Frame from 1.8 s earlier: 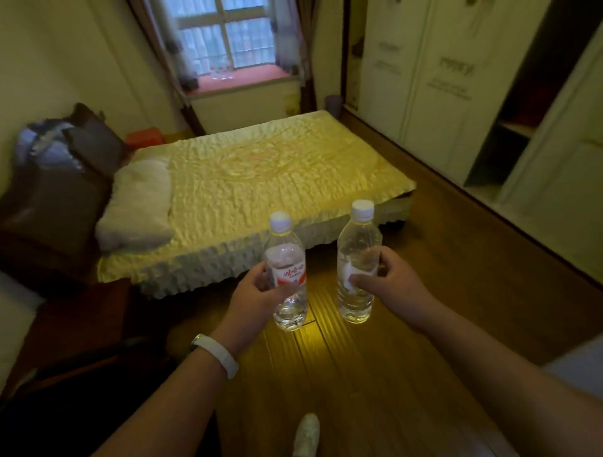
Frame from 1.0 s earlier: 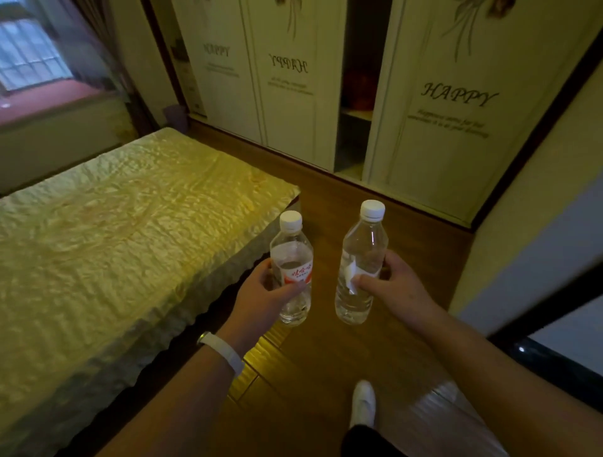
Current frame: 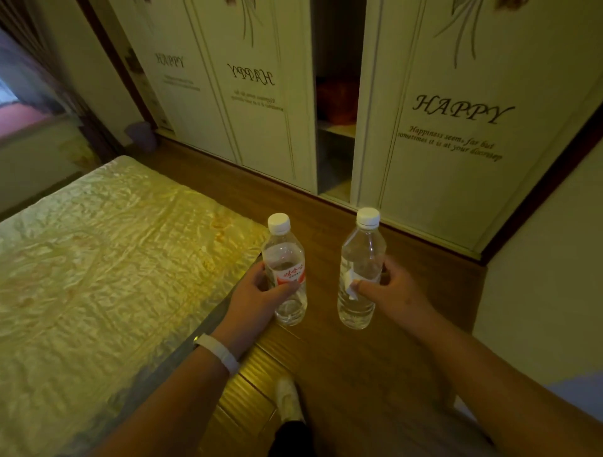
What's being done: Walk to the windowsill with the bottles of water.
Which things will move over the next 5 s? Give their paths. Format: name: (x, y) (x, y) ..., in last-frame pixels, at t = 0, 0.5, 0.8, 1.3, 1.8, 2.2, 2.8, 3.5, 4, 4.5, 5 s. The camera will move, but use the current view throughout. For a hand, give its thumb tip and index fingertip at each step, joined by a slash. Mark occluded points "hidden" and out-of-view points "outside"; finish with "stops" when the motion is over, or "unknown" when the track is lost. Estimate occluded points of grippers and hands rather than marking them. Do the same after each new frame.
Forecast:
water bottle with red and white label: (285, 271) (252, 164) (246, 139) (260, 111) (264, 79) (249, 76) (199, 65) (152, 52) (127, 60) (95, 50) (76, 53)
water bottle with torn white label: (361, 269) (309, 167) (298, 135) (302, 108) (295, 77) (272, 75) (226, 58) (173, 47) (148, 56) (113, 44) (94, 45)
left hand: (296, 286)/(288, 262) (259, 171)/(256, 159) (251, 145)/(248, 136) (266, 114)/(260, 107) (270, 81)/(263, 75) (254, 79)/(248, 73) (205, 66)/(198, 65) (158, 54)/(151, 52) (133, 62)/(126, 59) (100, 52)/(94, 49) (82, 54)/(74, 53)
right hand: (352, 283)/(357, 260) (298, 175)/(311, 161) (288, 141)/(302, 129) (295, 108)/(305, 105) (290, 80)/(295, 75) (268, 77)/(272, 73) (223, 60)/(225, 58) (172, 49)/(172, 48) (147, 56)/(147, 57) (112, 45)/(113, 44) (93, 48)/(93, 44)

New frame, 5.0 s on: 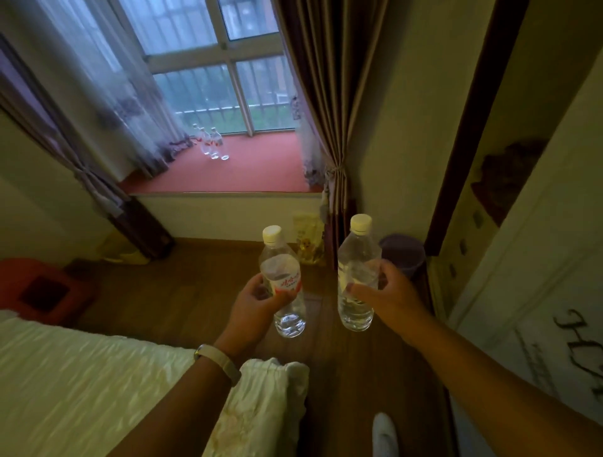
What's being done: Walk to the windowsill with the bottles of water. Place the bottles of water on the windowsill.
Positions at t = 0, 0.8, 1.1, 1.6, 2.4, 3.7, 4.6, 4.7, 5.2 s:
water bottle with red and white label: (283, 282) (266, 199) (239, 172) (197, 152) (177, 122) (127, 128) (166, 123) (171, 124) (187, 135)
water bottle with torn white label: (358, 274) (319, 191) (289, 165) (243, 143) (212, 120) (161, 128) (185, 124) (189, 127) (202, 138)
left hand: (291, 295)/(283, 274) (270, 204)/(264, 197) (246, 177)/(240, 172) (204, 154)/(197, 154) (183, 126)/(177, 123) (133, 132)/(130, 129) (169, 125)/(168, 127) (173, 127)/(173, 128) (189, 139)/(189, 137)
right hand: (345, 285)/(358, 267) (313, 196)/(318, 186) (283, 169)/(287, 161) (237, 145)/(242, 141) (209, 122)/(210, 119) (157, 129)/(161, 127) (179, 125)/(185, 123) (184, 128)/(189, 126) (194, 137)/(204, 139)

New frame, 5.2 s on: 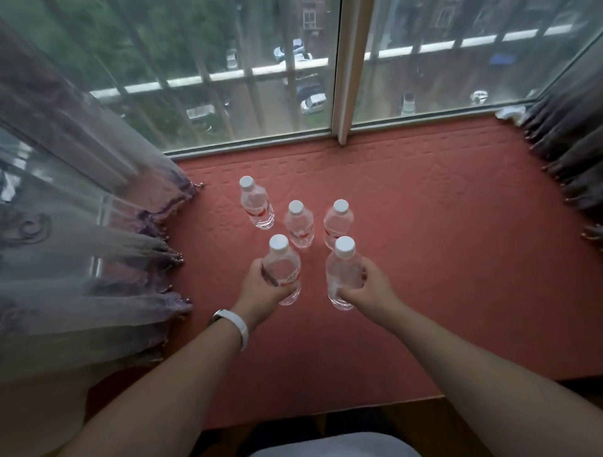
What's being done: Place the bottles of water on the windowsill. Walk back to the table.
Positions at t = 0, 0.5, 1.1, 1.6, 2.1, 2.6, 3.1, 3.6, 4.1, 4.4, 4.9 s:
left hand: (302, 289)/(279, 267) (304, 280)/(288, 260) (299, 297)/(273, 268) (262, 327)/(257, 297) (265, 405)/(290, 338) outside unknown
right hand: (337, 295)/(346, 271) (333, 288)/(346, 266) (333, 295)/(354, 268) (373, 304)/(382, 285) (432, 423)/(441, 382) outside unknown

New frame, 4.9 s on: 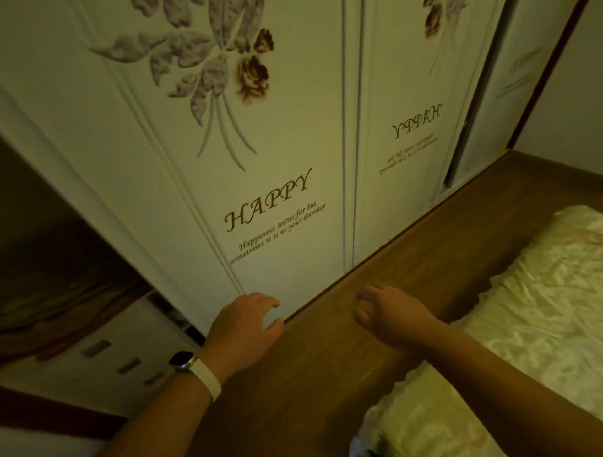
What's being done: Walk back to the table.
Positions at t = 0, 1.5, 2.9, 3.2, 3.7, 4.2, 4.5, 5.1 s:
left hand: (283, 315)/(279, 298) (421, 139)/(425, 136) (548, 70)/(552, 70) (562, 67)/(567, 68) outside outside outside outside
right hand: (351, 306)/(353, 290) (454, 150)/(465, 155) (578, 74)/(586, 75) (590, 72)/(600, 74) outside outside outside outside

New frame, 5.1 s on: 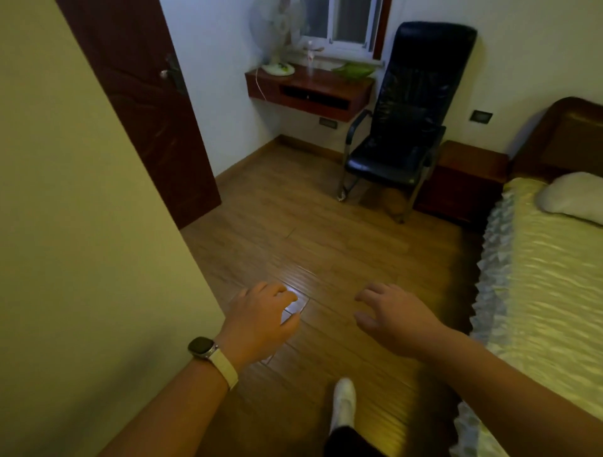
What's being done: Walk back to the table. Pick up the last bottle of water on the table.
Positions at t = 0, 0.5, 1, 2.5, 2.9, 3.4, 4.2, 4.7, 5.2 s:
left hand: (297, 313)/(294, 302) (326, 197)/(317, 198) (355, 150)/(350, 151) (299, 54)/(297, 54) (294, 52)/(292, 55) (287, 47)/(288, 48) (293, 50)/(293, 52) (302, 52)/(302, 53) (314, 53)/(308, 53)
right hand: (350, 311)/(351, 296) (361, 190)/(359, 189) (387, 155)/(389, 158) (317, 52)/(317, 54) (311, 52)/(311, 54) (304, 44)/(307, 47) (305, 50)/(308, 53) (313, 57)/(313, 60) (316, 59)/(316, 64)

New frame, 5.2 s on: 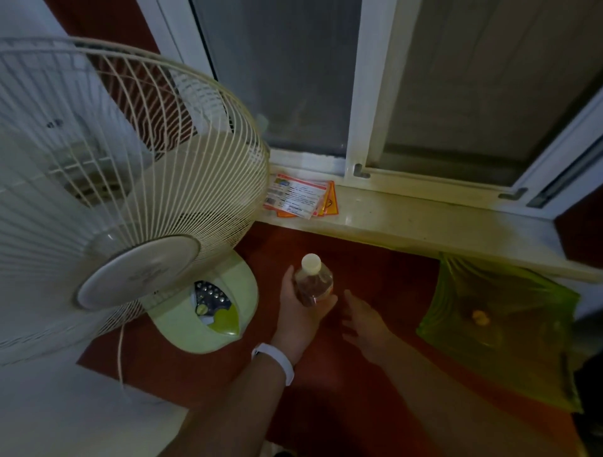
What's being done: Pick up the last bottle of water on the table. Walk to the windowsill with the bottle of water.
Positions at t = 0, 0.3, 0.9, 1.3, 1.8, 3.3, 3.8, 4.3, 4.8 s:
water bottle with red and white label: (314, 282) (313, 283) (344, 272) (390, 303) outside hidden hidden hidden hidden
left hand: (337, 303)/(299, 269) (331, 290)/(312, 270) (357, 286)/(344, 252) (400, 333)/(397, 277) outside unknown
right hand: (343, 294)/(339, 298) (337, 283)/(328, 293) (362, 285)/(345, 290) (408, 323)/(386, 321) outside unknown

